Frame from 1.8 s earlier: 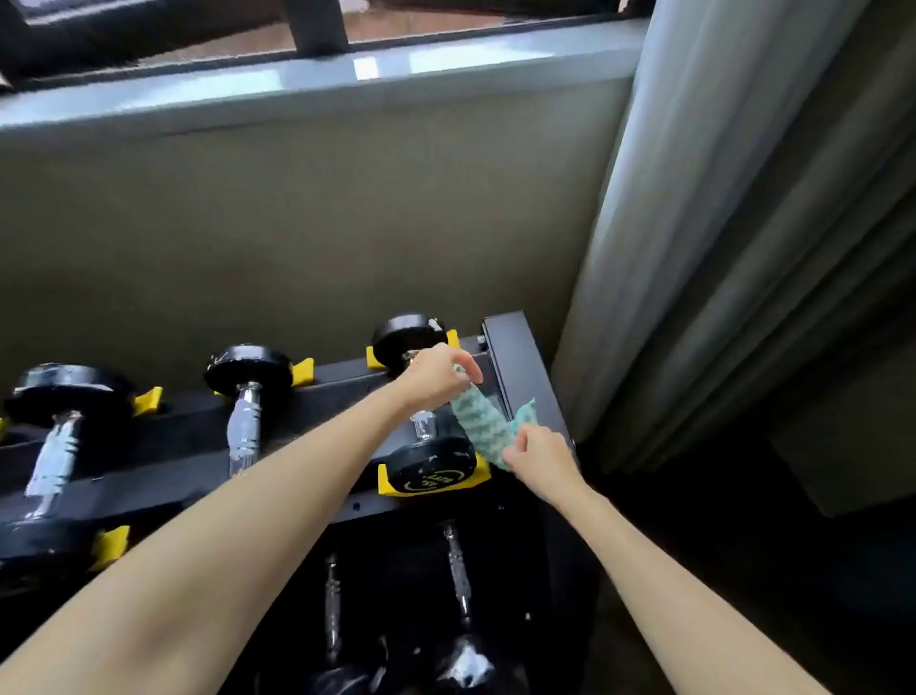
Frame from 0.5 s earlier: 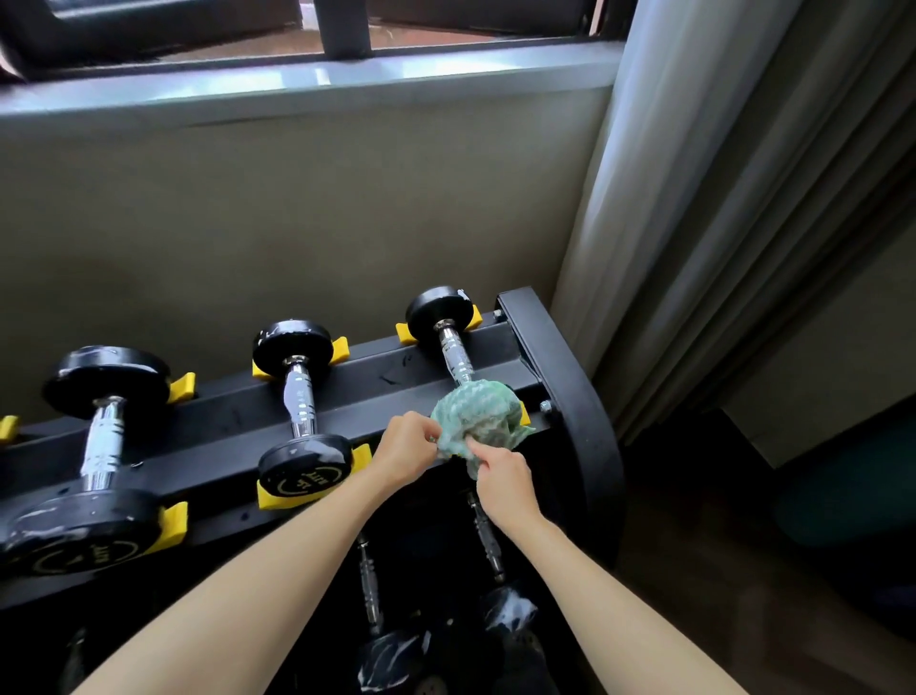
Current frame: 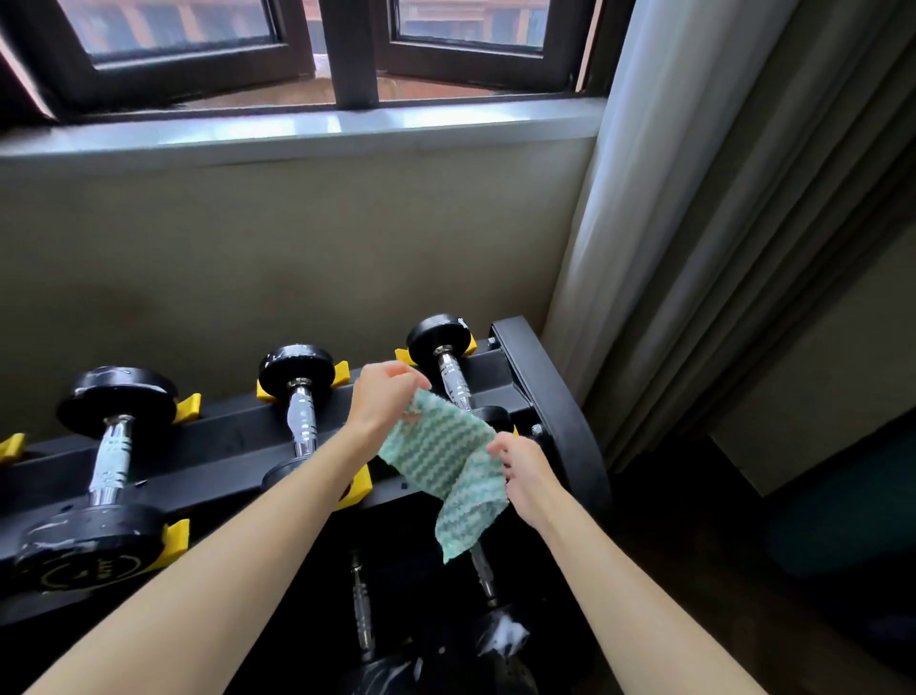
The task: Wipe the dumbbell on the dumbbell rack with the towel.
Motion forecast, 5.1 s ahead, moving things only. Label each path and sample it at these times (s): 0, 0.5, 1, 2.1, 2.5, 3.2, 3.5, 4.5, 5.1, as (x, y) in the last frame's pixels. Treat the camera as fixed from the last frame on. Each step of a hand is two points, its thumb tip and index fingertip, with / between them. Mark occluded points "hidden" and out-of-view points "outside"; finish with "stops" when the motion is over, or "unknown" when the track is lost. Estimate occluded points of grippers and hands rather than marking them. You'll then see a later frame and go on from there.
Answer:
green striped towel: (449, 461) (511, 356) (556, 365) (455, 421) (499, 475) (465, 360) (450, 364) (481, 402) (489, 387)
left hand: (416, 385)/(431, 389) (482, 381)/(492, 377) (450, 398)/(459, 388) (386, 425)/(396, 439) (389, 407)/(388, 420) (406, 395)/(402, 403) (409, 413)/(405, 423) (404, 412)/(400, 427) (419, 368)/(432, 387)
right hand: (487, 457)/(488, 438) (541, 347)/(506, 343) (592, 355)/(559, 342) (440, 461)/(442, 477) (495, 438)/(485, 449) (470, 351)/(460, 362) (435, 344)/(441, 359) (456, 408)/(478, 401) (498, 348)/(474, 353)

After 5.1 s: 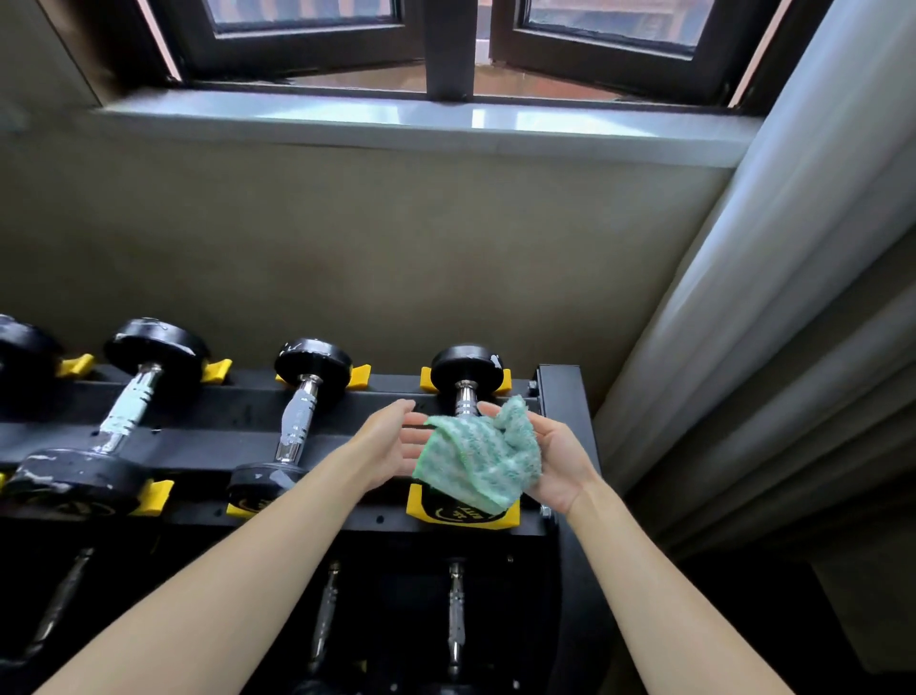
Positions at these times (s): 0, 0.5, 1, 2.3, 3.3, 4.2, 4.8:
green striped towel: (479, 457) (489, 437) (468, 400) (472, 468) (510, 359) (465, 353) (441, 378)
left hand: (417, 406)/(432, 428) (445, 406)/(462, 398) (413, 382)/(441, 385) (453, 460)/(452, 472) (478, 321)/(498, 327) (427, 364)/(446, 361) (407, 356)/(424, 348)
right hand: (506, 413)/(473, 411) (521, 412)/(486, 411) (505, 412)/(499, 397) (507, 469)/(491, 475) (519, 392)/(508, 367) (483, 387)/(467, 351) (481, 400)/(458, 380)

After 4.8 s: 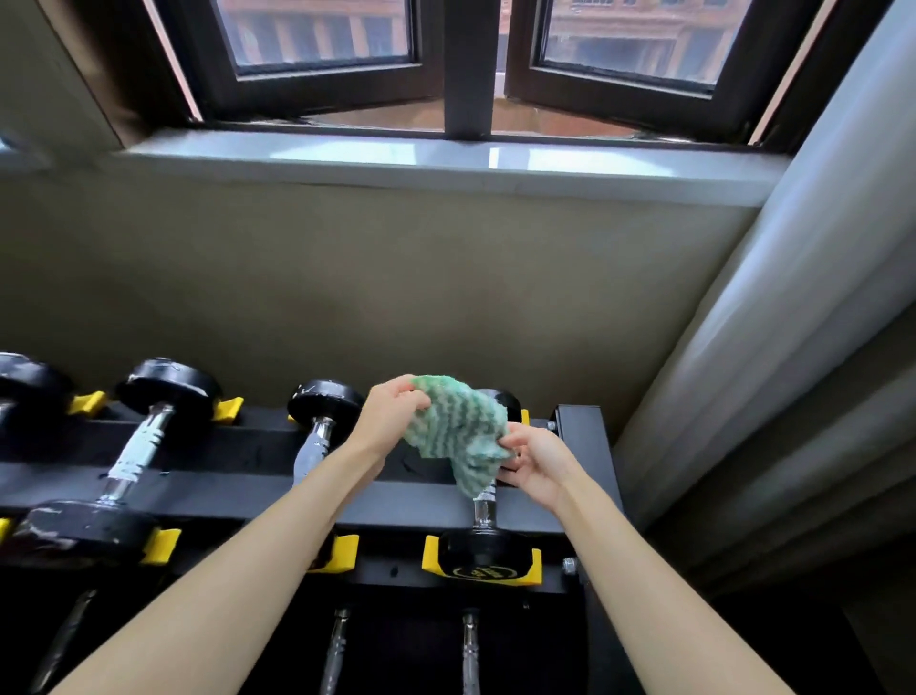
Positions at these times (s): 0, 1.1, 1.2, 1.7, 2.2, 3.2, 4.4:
green striped towel: (461, 428) (486, 420) (484, 433) (489, 489) (490, 509) (571, 534) (551, 570)
left hand: (426, 405)/(443, 397) (434, 427)/(452, 425) (433, 445)/(453, 442) (439, 492)/(450, 498) (434, 510)/(447, 525) (531, 518)/(544, 514) (460, 560)/(478, 525)
right hand: (502, 451)/(479, 430) (533, 445)/(498, 431) (528, 447)/(493, 429) (523, 496)/(488, 480) (533, 523)/(500, 523) (605, 518)/(575, 511) (558, 563)/(567, 546)

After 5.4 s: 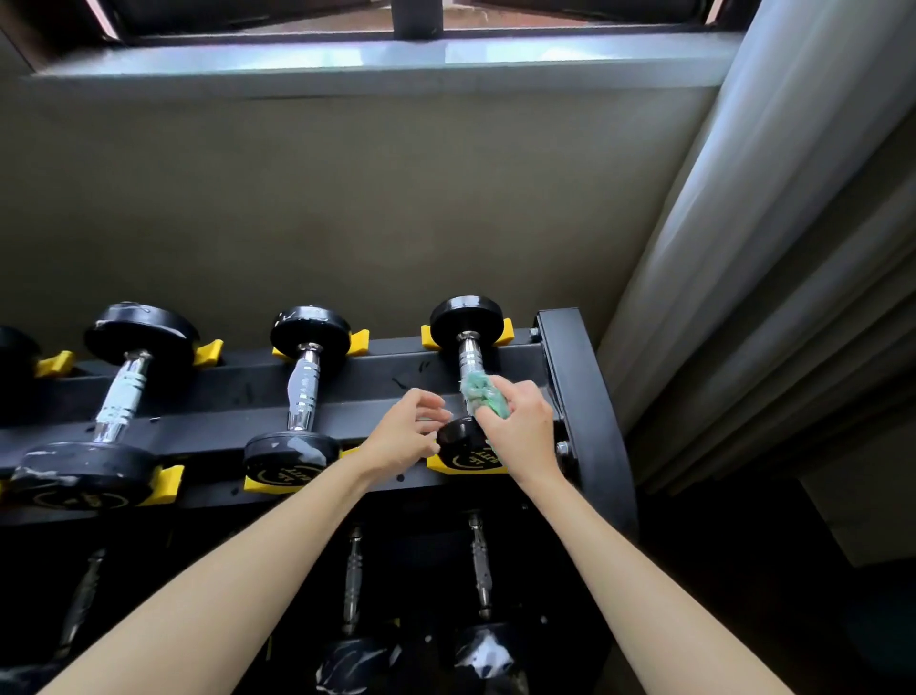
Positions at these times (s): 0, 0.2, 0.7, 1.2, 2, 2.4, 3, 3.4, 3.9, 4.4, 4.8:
green striped towel: (484, 394) (440, 412) (470, 475) (530, 429) (482, 341) (480, 328) (486, 384) (492, 393) (541, 339) (493, 300) (409, 323)
left hand: (432, 449)/(444, 408) (386, 435)/(399, 404) (367, 446)/(385, 420) (406, 447)/(419, 424) (455, 365)/(463, 365) (441, 334)/(454, 330) (432, 395)/(441, 391) (437, 403)/(442, 392) (446, 353)/(456, 354) (442, 378)/(461, 355) (397, 373)/(406, 365)
right hand: (482, 398)/(483, 374) (441, 420)/(436, 392) (475, 517)/(460, 489) (540, 420)/(535, 423) (499, 346)/(498, 315) (508, 339)/(497, 319) (507, 396)/(492, 391) (519, 408)/(525, 404) (557, 337)/(554, 328) (498, 296)/(490, 285) (424, 321)/(417, 313)

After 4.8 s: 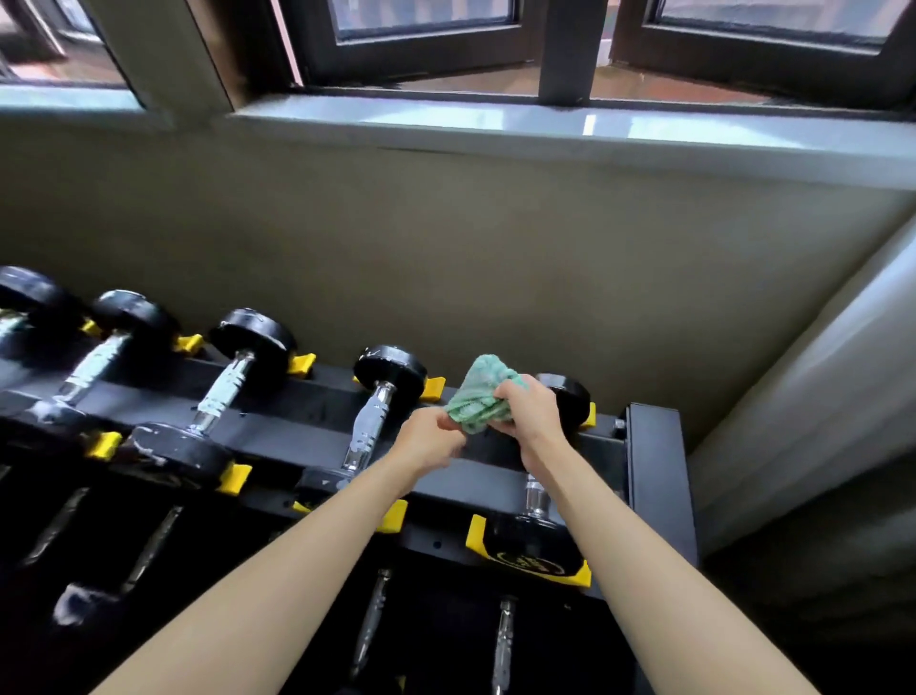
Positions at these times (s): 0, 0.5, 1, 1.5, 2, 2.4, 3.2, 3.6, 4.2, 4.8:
green striped towel: (481, 394) (444, 408) (435, 395) (409, 359) (350, 336) (338, 347) (353, 342) (378, 352) (383, 362) (395, 389)
left hand: (457, 441)/(467, 437) (329, 370)/(339, 353) (361, 376)/(372, 354) (360, 378)/(369, 354) (335, 386)/(350, 358) (317, 381)/(330, 361) (333, 340)/(342, 344) (358, 345)/(356, 334) (369, 338)/(370, 343) (346, 376)/(357, 385)
right hand: (497, 395)/(492, 386) (456, 398)/(460, 394) (443, 385)/(435, 390) (415, 361)/(407, 362) (351, 336)/(354, 328) (341, 352)/(341, 359) (372, 351)/(362, 325) (400, 334)/(387, 355) (395, 370)/(414, 352) (423, 405)/(427, 393)

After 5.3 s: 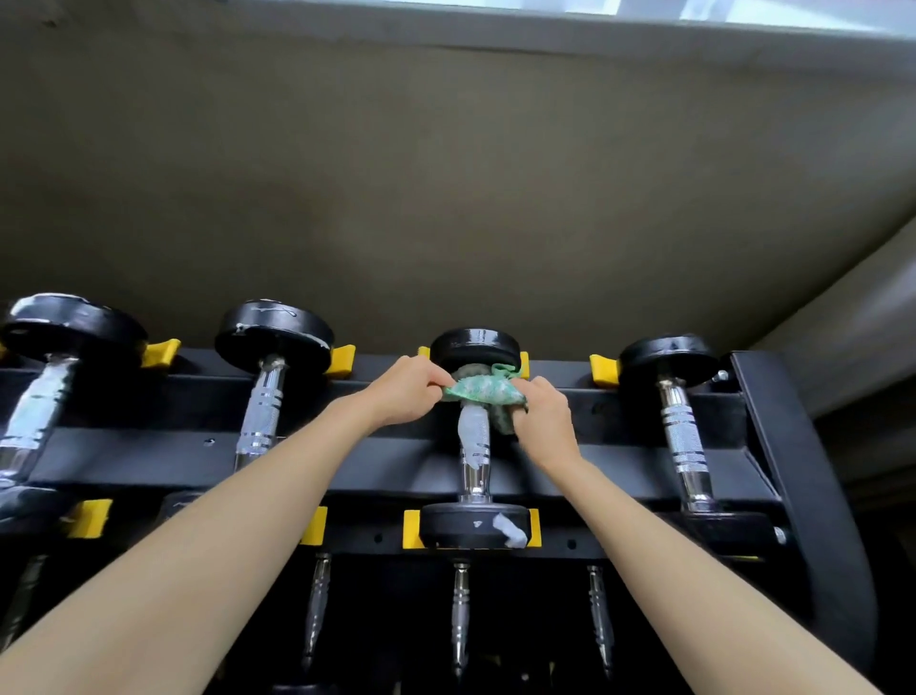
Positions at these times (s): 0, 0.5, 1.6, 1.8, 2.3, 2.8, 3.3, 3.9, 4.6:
green striped towel: (485, 391) (487, 427) (526, 418) (529, 392) (528, 388) (576, 386) (566, 482) (481, 384) (493, 486)
left hand: (428, 383)/(453, 395) (423, 424)/(430, 434) (464, 382)/(479, 392) (476, 339)/(483, 352) (504, 327)/(515, 329) (549, 440)/(598, 407) (425, 440)/(443, 426) (418, 500)/(440, 507) (416, 499)/(436, 501)
right hand: (524, 406)/(505, 385) (531, 438)/(515, 448) (556, 428)/(577, 433) (563, 405)/(557, 405) (545, 384)/(516, 384) (587, 367)/(549, 358) (554, 466)/(591, 442) (492, 386)/(480, 367) (497, 471)/(457, 475)

